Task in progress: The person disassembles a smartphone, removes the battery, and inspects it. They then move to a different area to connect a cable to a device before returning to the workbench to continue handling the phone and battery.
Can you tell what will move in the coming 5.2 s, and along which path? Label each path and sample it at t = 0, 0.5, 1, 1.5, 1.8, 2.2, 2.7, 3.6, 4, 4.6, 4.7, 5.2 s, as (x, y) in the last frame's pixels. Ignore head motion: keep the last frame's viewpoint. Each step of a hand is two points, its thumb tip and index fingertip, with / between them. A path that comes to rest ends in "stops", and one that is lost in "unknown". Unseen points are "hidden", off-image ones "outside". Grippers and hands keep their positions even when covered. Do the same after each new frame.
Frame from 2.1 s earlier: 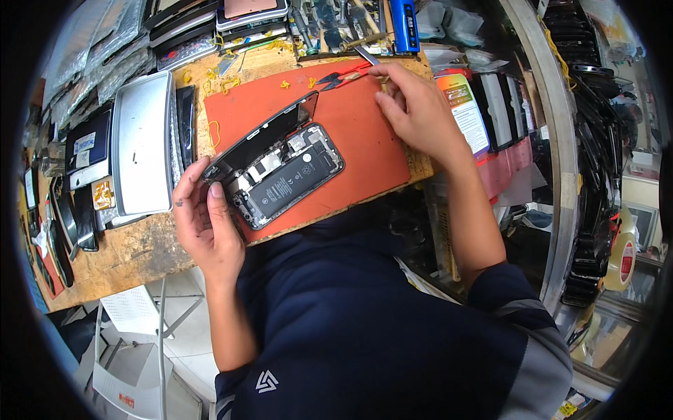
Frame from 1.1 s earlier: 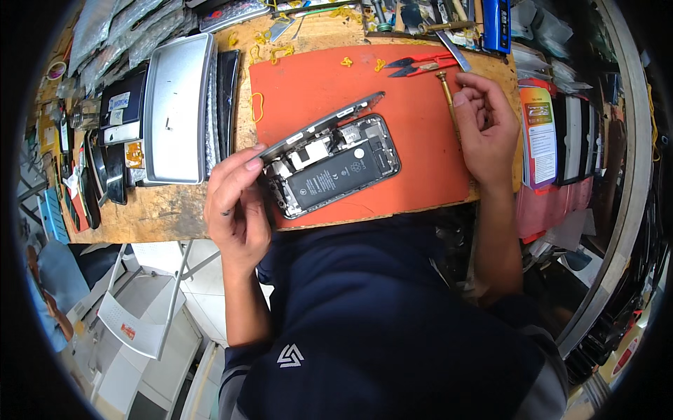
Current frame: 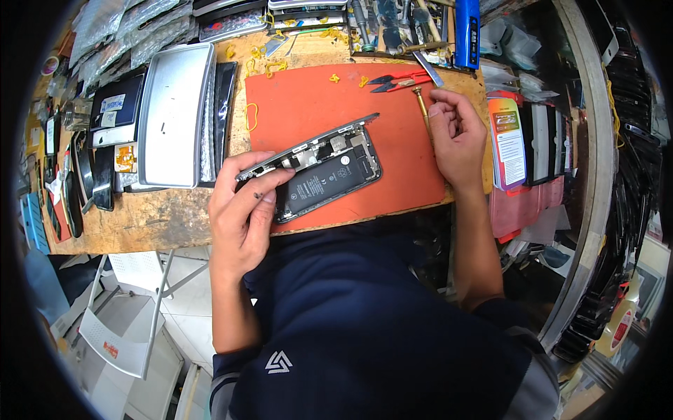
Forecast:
black smartphone: (319, 171) (319, 174) (317, 184) (317, 182) (318, 184) (318, 186) (316, 182) (321, 184) (319, 184) (318, 182) (317, 183) (310, 184)
flat metal pry tool: (428, 68) (428, 68) (428, 68) (426, 59) (466, 97) (429, 197) (365, 222) (332, 209) (317, 211) (327, 223) (391, 186) (448, 123)
left hand: (270, 193)/(283, 173) (305, 222)/(296, 164) (295, 228)/(296, 180) (298, 223)/(296, 176) (299, 223)/(300, 175) (298, 224)/(297, 175) (297, 224)/(297, 188) (293, 219)/(298, 175) (291, 214)/(296, 174) (294, 213)/(292, 177) (294, 210)/(293, 177) (295, 208)/(292, 170)
right hand: (430, 108)/(432, 95) (431, 110)/(432, 96) (428, 109)/(430, 94) (431, 72)/(434, 65) (466, 124)/(468, 119) (390, 195)/(397, 184) (345, 221)/(346, 215) (334, 233)/(345, 243) (328, 239)/(337, 243) (349, 246)/(347, 244) (385, 226)/(388, 222) (351, 177)/(351, 157)

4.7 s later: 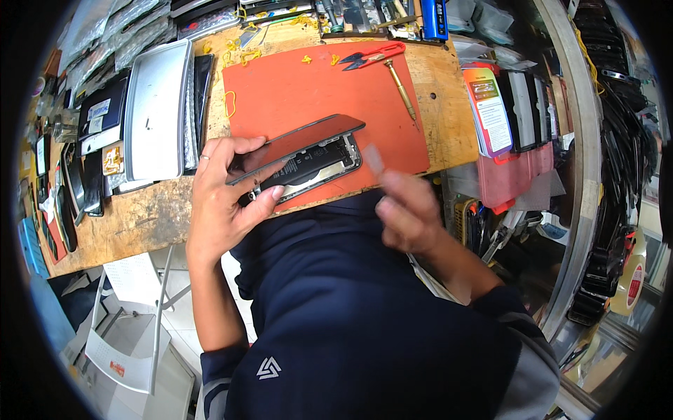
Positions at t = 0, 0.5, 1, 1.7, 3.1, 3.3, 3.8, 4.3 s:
black phone battery: (305, 167) (293, 160) (307, 181) (463, 87) (247, 154) (243, 153) (244, 158) (247, 154)
flat metal pry tool: (375, 162) (426, 96) stops
left hand: (279, 193)/(276, 160) (280, 191)/(274, 154) (273, 209)/(274, 150) (299, 229)/(298, 195) (200, 145)/(214, 142) (198, 143)/(214, 139) (199, 154)/(211, 145) (198, 147)/(212, 140)
right hand: (373, 202)/(375, 194) (334, 154)/(330, 132) (351, 171)/(337, 156) (452, 117)/(454, 102) (294, 181)/(285, 179) (295, 182)/(281, 174) (299, 188)/(284, 177) (305, 193)/(284, 175)

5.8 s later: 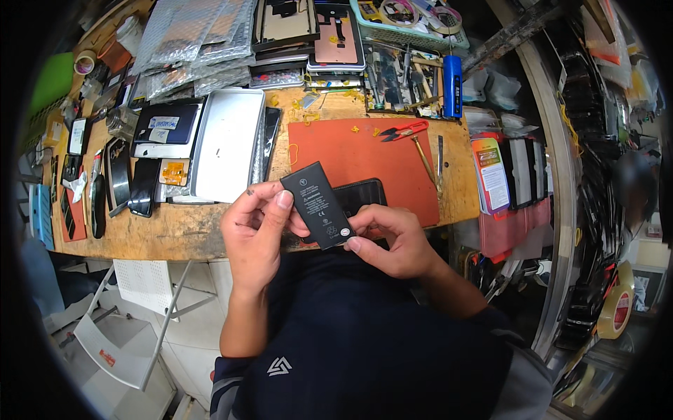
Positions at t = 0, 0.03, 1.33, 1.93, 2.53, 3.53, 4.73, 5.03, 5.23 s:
black phone battery: (318, 205) (317, 204) (336, 191) (333, 193) (338, 190) (340, 193) (325, 215) (334, 212) (331, 199)
left hand: (283, 193)/(289, 186) (284, 194)/(290, 186) (292, 190)/(293, 158) (287, 195)/(291, 159) (294, 191)/(295, 156) (292, 185)/(298, 157) (286, 188)/(304, 175) (293, 191)/(311, 183) (298, 193)/(298, 174)
right hand: (350, 243)/(341, 229) (351, 243)/(342, 229) (368, 210)/(370, 202) (364, 209)/(368, 203) (368, 207)/(374, 202) (360, 220)/(370, 215) (331, 254)/(349, 249) (337, 257)/(353, 250) (361, 228)/(364, 229)

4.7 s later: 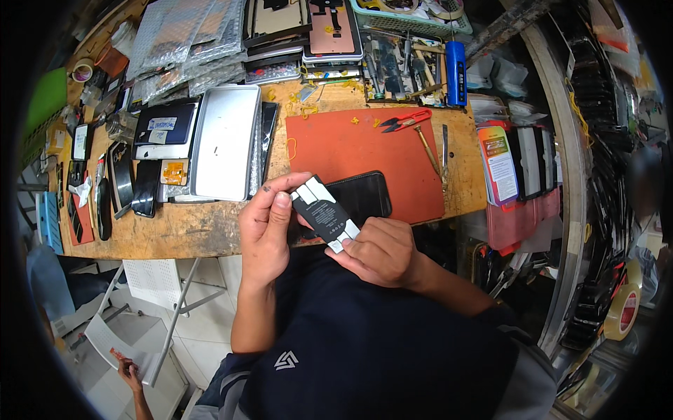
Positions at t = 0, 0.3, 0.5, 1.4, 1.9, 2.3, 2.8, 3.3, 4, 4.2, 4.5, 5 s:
black phone battery: (325, 214) (334, 211) (331, 198) (313, 154) outside outside outside stops
left hand: (283, 188)/(303, 173) (291, 191)/(309, 182) (296, 192)/(297, 173) (261, 125)/(284, 116) unknown
right hand: (333, 253)/(350, 248) (338, 256)/(354, 249) (362, 227)/(365, 228) (358, 189)/(349, 192) (369, 25)/(370, 30) (360, 58)/(362, 34) (342, 45)/(361, 25) (338, 56)/(364, 39) (344, 58)/(360, 36) (339, 59)/(358, 37) (338, 60)/(363, 42) (341, 58)/(365, 40)

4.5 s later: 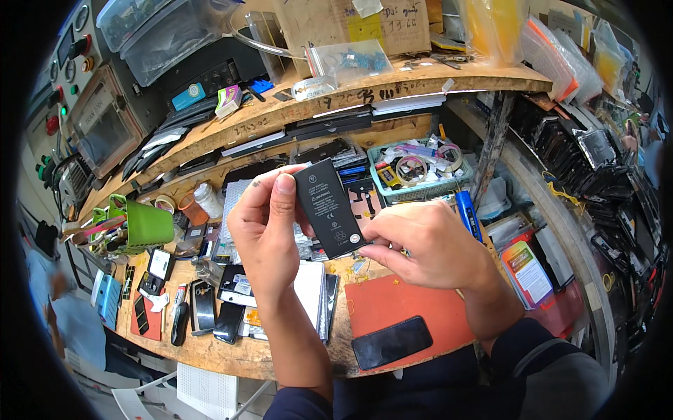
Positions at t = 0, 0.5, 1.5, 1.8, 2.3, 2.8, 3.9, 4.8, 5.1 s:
black phone battery: (330, 209) (331, 204) (331, 203) (330, 203) (330, 206) (328, 204) (334, 194) stops
left hand: (285, 173)/(304, 167) (288, 169)/(305, 165) (287, 167)/(305, 165) (287, 166)/(306, 165) (288, 166)/(306, 166) (288, 168)/(305, 166) (289, 177)/(300, 144) (304, 188)/(300, 142) (304, 189)/(302, 142)
right hand: (365, 254)/(377, 240) (368, 251)/(379, 238) (367, 245)/(374, 233) (366, 246)/(372, 233) (364, 248)/(372, 236) (365, 245)/(369, 234) (361, 242)/(380, 202) (360, 238)/(364, 192) (360, 239)/(365, 194)

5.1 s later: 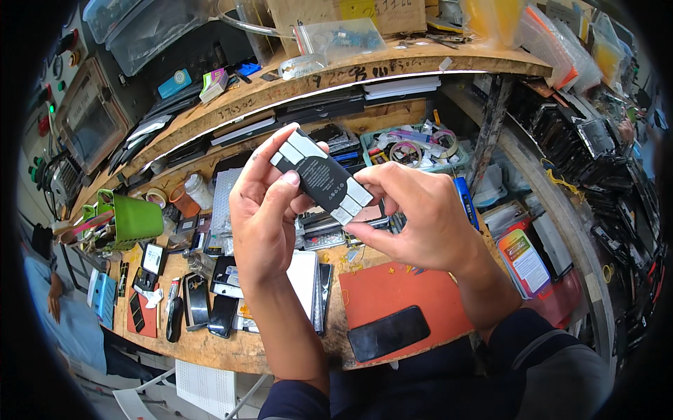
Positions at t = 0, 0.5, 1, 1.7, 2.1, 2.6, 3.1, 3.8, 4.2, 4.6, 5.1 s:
black phone battery: (321, 176) (322, 177) (319, 178) (330, 178) (356, 158) (360, 163) (363, 165) (331, 176) stops
left hand: (293, 175)/(291, 126) (294, 171)/(293, 128) (293, 167)/(292, 130) (321, 156)/(315, 123) (329, 138)/(320, 121) (333, 133)/(318, 138) (332, 156)/(323, 125) (295, 158)/(294, 134) (278, 171)/(294, 132) (292, 179)/(295, 131) (291, 177)/(294, 129)
right hand: (353, 227)/(357, 179) (355, 228)/(364, 187) (353, 228)/(359, 185) (374, 218)/(372, 178) (396, 201)/(390, 157) (393, 194)/(392, 157) (394, 196)/(394, 159) (354, 222)/(368, 180) (352, 227)/(370, 186) stops

